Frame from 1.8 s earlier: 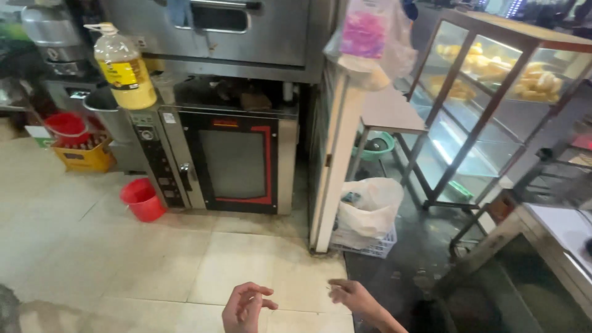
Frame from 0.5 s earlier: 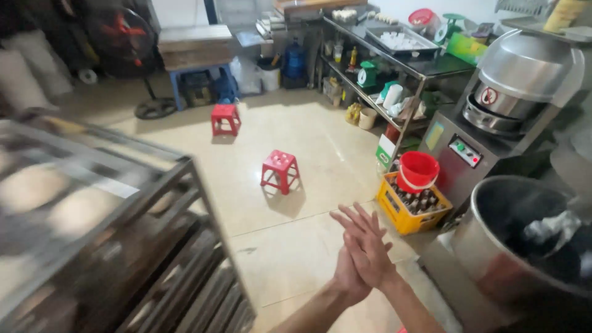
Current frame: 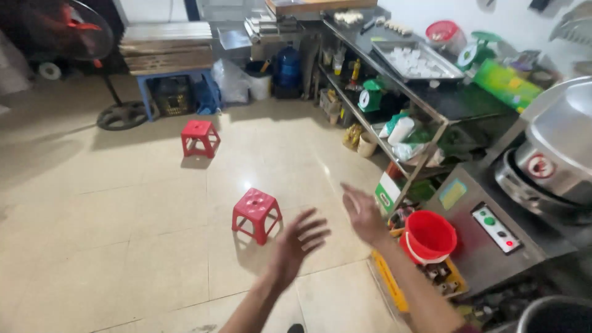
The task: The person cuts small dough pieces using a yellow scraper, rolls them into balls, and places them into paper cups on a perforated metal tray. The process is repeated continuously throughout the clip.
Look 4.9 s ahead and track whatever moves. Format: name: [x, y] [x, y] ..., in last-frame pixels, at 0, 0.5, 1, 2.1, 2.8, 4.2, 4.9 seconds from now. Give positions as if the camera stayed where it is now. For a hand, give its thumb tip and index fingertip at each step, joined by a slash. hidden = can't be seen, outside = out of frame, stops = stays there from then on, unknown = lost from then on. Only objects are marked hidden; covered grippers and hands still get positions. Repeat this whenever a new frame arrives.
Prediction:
yellow-green dough scraper: hidden [378, 35] [378, 35] [374, 49] [371, 46] [375, 31] [382, 38]
rolled dough piece: hidden [379, 20] [379, 20] [379, 20] [380, 21] [372, 34] [370, 37]
left hand: [300, 221]/[315, 210] [331, 103]/[339, 109] [322, 59]/[325, 65] [374, 10]/[374, 14] [383, 21]/[382, 18] [370, 34]/[375, 34] [368, 37]/[374, 37]
right hand: [346, 198]/[341, 186] [391, 103]/[391, 100] [370, 49]/[371, 48] [373, 46]/[383, 50] [370, 44]/[374, 50] [373, 28]/[374, 32] [380, 35]/[382, 38]

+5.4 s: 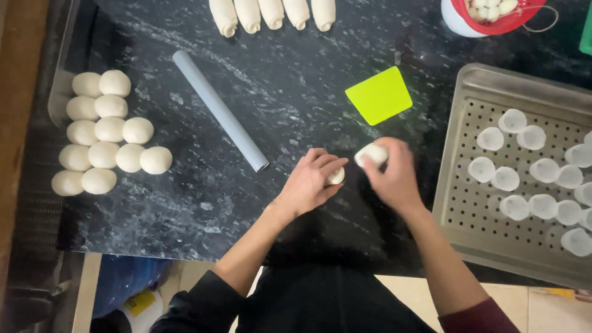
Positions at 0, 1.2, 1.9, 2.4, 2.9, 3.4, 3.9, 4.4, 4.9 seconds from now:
small spiral dough bun: [371, 155] [362, 179] [370, 176] [361, 190] [543, 195] [538, 123] [503, 114] [471, 104] [477, 97]
white paper cup: [512, 121] [512, 121] [512, 121] [512, 121] [497, 118] [525, 122] [497, 119] [483, 108] [481, 104]
white paper cup: [490, 139] [490, 139] [490, 139] [490, 139] [489, 143] [487, 147] [486, 151] [496, 166] [494, 166]
left hand: [338, 186]/[346, 161] [337, 203]/[350, 168] [331, 195]/[341, 164] [337, 198]/[346, 162] [485, 128]/[482, 123] [524, 139]/[513, 101] [490, 151]/[480, 136] [489, 181]/[484, 170] [433, 189]/[433, 176]
right hand: [366, 161]/[376, 145] [348, 192]/[354, 160] [359, 195]/[362, 163] [362, 206]/[367, 178] [549, 212]/[562, 177] [548, 137]/[573, 97] [515, 130]/[526, 86] [480, 120]/[489, 76] [483, 109]/[507, 73]

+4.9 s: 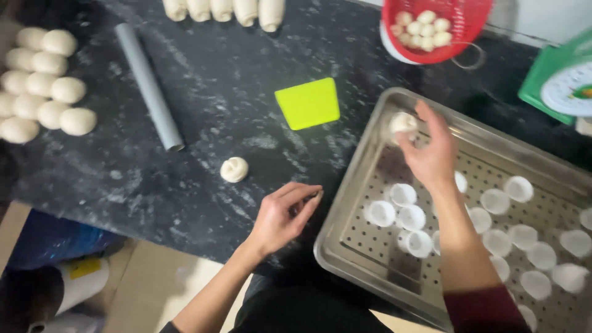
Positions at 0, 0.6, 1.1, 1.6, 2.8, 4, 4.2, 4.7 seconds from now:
yellow-green dough scraper: [309, 104] [309, 104] [309, 104] [309, 104] [309, 104] [300, 183] [261, 181] [241, 177]
rolled dough piece: [234, 169] [263, 165] [449, 208] [426, 199] [387, 165] [368, 161] stops
rolled dough piece: [271, 13] [271, 13] [271, 13] [271, 13] [271, 13] [251, 173] [245, 173] [237, 177]
white paper cup: [402, 194] [402, 194] [403, 196] [398, 192] [383, 170] hidden hidden [349, 158]
left hand: [317, 200]/[322, 188] [300, 228]/[301, 216] [396, 204]/[393, 201] [399, 224]/[393, 179] [305, 130]/[303, 124] [256, 180]/[242, 168] [248, 197]/[245, 159] [247, 191]/[249, 164]
right hand: [398, 135]/[420, 104] [256, 179]/[262, 147] [427, 211]/[453, 192] [415, 208]/[436, 171] [382, 176]/[398, 138] [302, 186]/[320, 194] [266, 187]/[280, 197] [248, 187]/[261, 198]

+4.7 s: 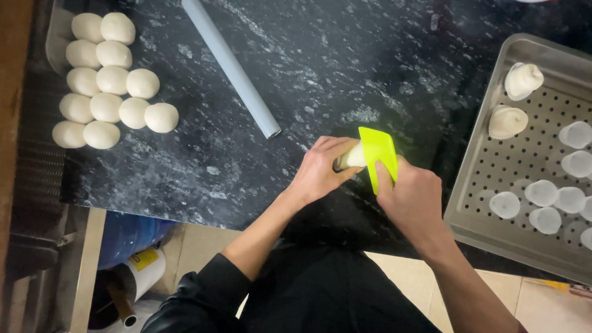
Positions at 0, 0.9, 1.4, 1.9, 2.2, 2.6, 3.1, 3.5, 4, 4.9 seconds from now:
yellow-green dough scraper: [378, 157] [393, 69] [434, 65] stops
rolled dough piece: [352, 156] [329, 157] [327, 152] [326, 153] [324, 152] [325, 151] [325, 150] [325, 157] [319, 147] [319, 147]
small spiral dough bun: hidden [376, 122] [361, 112] [372, 144] [371, 144] [366, 146] [372, 144] [370, 158] [440, 173] [563, 214]
left hand: [359, 170]/[358, 141] [334, 170]/[334, 136] [337, 167]/[337, 133] [331, 171]/[340, 133] [337, 177]/[339, 131] [341, 165]/[345, 128] [332, 175]/[338, 129] [334, 174]/[339, 135] [406, 167]/[406, 137] [502, 229]/[530, 179]
right hand: [372, 167]/[383, 176] [384, 83]/[392, 93] [352, 125]/[364, 96] [362, 165]/[366, 125] [357, 163]/[365, 124] [352, 160]/[361, 124] [359, 166]/[367, 129] [360, 171]/[366, 133] [428, 187]/[441, 155] [546, 223]/[575, 191]

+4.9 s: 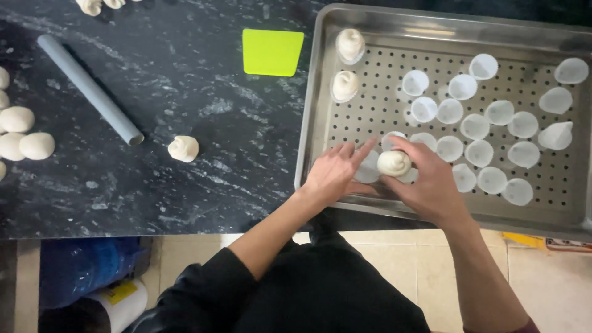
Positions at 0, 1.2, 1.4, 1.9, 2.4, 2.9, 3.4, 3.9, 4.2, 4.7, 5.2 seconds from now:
rolled dough piece: [183, 148] [183, 148] [184, 146] [301, 151] [442, 162] [428, 137] [392, 141] [338, 169] [390, 80] [393, 50] [394, 50]
small spiral dough bun: [394, 164] [338, 126] stops
white paper cup: [367, 166] [337, 131] stops
white paper cup: [394, 142] [394, 142] [394, 142] [394, 142] [399, 139] [403, 139] [387, 144] [333, 173] [387, 85] [390, 56] [390, 56]
left hand: [372, 191]/[376, 139] [210, 144]/[187, 122] [201, 159]/[174, 130] [313, 169]/[304, 134] [396, 146]/[395, 146] [413, 162]/[405, 116] [316, 160]/[305, 128] [286, 155]/[284, 141] [320, 147]/[318, 129] [323, 141]/[321, 125] [349, 143]/[339, 107]
right hand: [377, 175]/[391, 139] [368, 126]/[376, 101] [389, 127]/[390, 115] [308, 170]/[303, 125] [421, 174]/[450, 142] [409, 148]/[427, 119] [381, 156]/[383, 131] [331, 183]/[328, 155] [376, 98]/[390, 66] [385, 66]/[393, 35] [383, 68]/[397, 30]

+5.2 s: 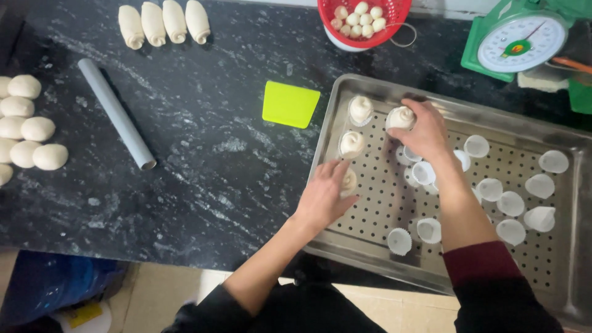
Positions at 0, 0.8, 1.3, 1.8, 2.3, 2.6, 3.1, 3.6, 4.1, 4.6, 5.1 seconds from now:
yellow-green dough scraper: [290, 105] [290, 105] [290, 105] [289, 103] [256, 122] [267, 120] [217, 166] [211, 165] [211, 145] [235, 96] [235, 96]
rolled dough piece: [352, 143] [351, 150] [347, 160] stops
small spiral dough bun: [347, 180] [339, 213] stops
rolled dough piece: [197, 21] [197, 21] [197, 21] [210, 29] [204, 30] [211, 129] [208, 166] [203, 169] [207, 168] [197, 170] [186, 168]
small spiral dough bun: hidden hidden hidden hidden hidden hidden hidden hidden hidden [224, 142] [227, 166]
white paper cup: [346, 185] [338, 217] hidden hidden hidden hidden [302, 211] [302, 211] hidden hidden hidden
left hand: [353, 197]/[346, 162] [338, 227]/[343, 201] [338, 228]/[338, 187] [210, 16]/[199, 15] [211, 26]/outside [208, 128]/[204, 118] [212, 181]/[211, 154] [209, 179]/[211, 156] [215, 184]/[216, 159] [201, 184]/[203, 161] [193, 186]/[193, 151]
right hand: [390, 132]/[404, 102] [344, 163]/[350, 138] [347, 173]/[356, 138] [277, 109]/[316, 100] [244, 136]/[294, 121] [263, 137]/[287, 128] [216, 173]/[233, 178] [213, 174]/[229, 177] [221, 158]/[237, 160] [217, 151]/[233, 134] [214, 184]/[228, 142]

